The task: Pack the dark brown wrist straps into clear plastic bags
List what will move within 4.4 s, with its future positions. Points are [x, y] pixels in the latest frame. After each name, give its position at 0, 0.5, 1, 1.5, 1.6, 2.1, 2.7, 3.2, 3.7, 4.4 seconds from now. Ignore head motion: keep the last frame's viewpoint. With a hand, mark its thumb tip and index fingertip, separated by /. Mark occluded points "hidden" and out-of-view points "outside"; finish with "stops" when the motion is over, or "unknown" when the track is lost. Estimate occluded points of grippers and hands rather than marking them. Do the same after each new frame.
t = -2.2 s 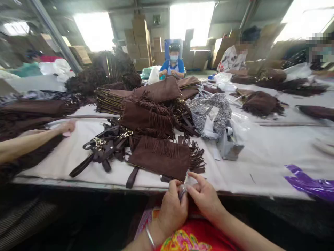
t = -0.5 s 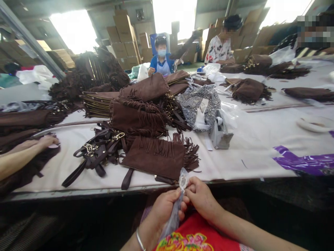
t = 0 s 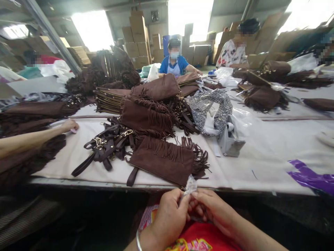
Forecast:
brown fringed clutch bag: [164, 160] [164, 160] [164, 160] [164, 160] [164, 160] [164, 160] [164, 160] [164, 150] stops
wrist strap in clear plastic sleeve: [188, 191] [184, 209] [186, 209] [192, 194] [192, 193] [192, 192] [193, 188] [197, 165] [231, 188] [254, 194]
left hand: [190, 194]/[190, 206] [189, 192]/[192, 202] [191, 193]/[191, 197] [187, 194]/[189, 201] [187, 195]/[189, 203] [192, 217]/[195, 217] [195, 189]/[195, 202] [200, 171]/[204, 181] [203, 164]/[200, 166] [202, 170]/[198, 177]
right hand: [193, 194]/[191, 202] [191, 186]/[196, 194] [193, 186]/[199, 195] [191, 185]/[196, 194] [190, 186]/[196, 194] [190, 186]/[197, 194] [194, 182]/[197, 194] [197, 156]/[200, 165] [203, 147]/[203, 155] [203, 181]/[204, 180]

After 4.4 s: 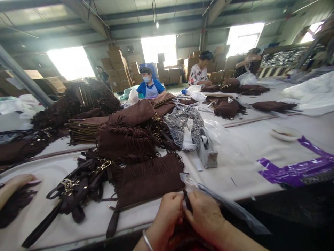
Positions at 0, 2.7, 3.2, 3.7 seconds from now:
small clear plastic bag: hidden [219, 136] [226, 139] [208, 189]
right hand: [189, 207]/[190, 204] [220, 139]/[221, 141] [230, 141]/[229, 144] [226, 182]/[228, 182]

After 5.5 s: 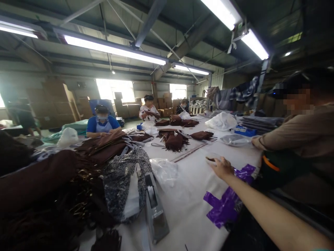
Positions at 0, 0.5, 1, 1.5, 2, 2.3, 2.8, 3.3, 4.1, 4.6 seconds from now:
right hand: [211, 164]/[213, 162] [208, 161]/[210, 162] [193, 196]/[202, 214] outside outside outside outside outside outside outside

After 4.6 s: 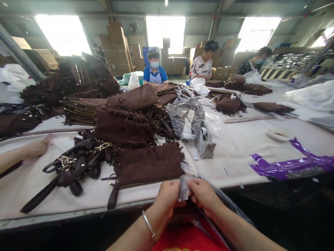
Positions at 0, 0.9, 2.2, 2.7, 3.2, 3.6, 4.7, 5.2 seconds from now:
small clear plastic bag: [184, 189] [183, 183] [181, 182] [181, 183] [181, 182] [181, 181] [184, 188] [183, 189]
left hand: [183, 180]/[186, 188] [182, 184]/[185, 189] [181, 181]/[184, 189] [182, 182]/[183, 191] [180, 181]/[180, 191] [178, 182]/[180, 191] [179, 195]/[183, 196] [178, 195]/[181, 197]
right hand: [187, 181]/[189, 189] [186, 182]/[187, 184] [184, 179]/[183, 185] [220, 140]/[219, 140] [208, 138]/[209, 141] [213, 144]/[213, 148] [186, 187]/[190, 192] [187, 189]/[191, 193]

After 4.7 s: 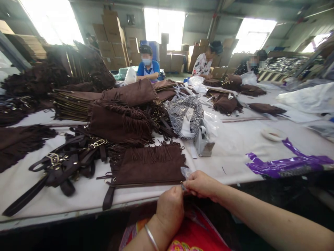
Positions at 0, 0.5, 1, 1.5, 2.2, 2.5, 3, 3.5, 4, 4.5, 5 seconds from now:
left hand: [178, 194]/[182, 195] [176, 194]/[180, 195] [176, 195]/[180, 196] [175, 196]/[180, 196] [178, 192]/[181, 196] [179, 190]/[180, 198] [180, 187]/[181, 198] [183, 189]/[180, 196] [181, 188]/[181, 195] [179, 190]/[179, 196] [184, 189]/[182, 200]
right hand: [185, 185]/[189, 191] [186, 187]/[190, 192] [185, 189]/[188, 193] [183, 188]/[187, 193] [190, 191]/[190, 194] [188, 190]/[187, 191] [185, 189]/[185, 191] [183, 187]/[185, 192] [184, 188]/[185, 192] [185, 191]/[183, 193] [186, 190]/[184, 191]

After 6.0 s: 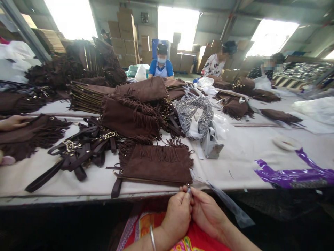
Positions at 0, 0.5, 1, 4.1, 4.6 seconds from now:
small clear plastic bag: [188, 192] [189, 193] [193, 198] hidden hidden
left hand: [192, 191]/[191, 204] [195, 193]/[195, 201] [201, 199]/[201, 211] [153, 81]/[155, 81] unknown
right hand: [190, 187]/[185, 191] [189, 188]/[189, 191] [192, 188]/[191, 193] [205, 166]/[201, 158] unknown

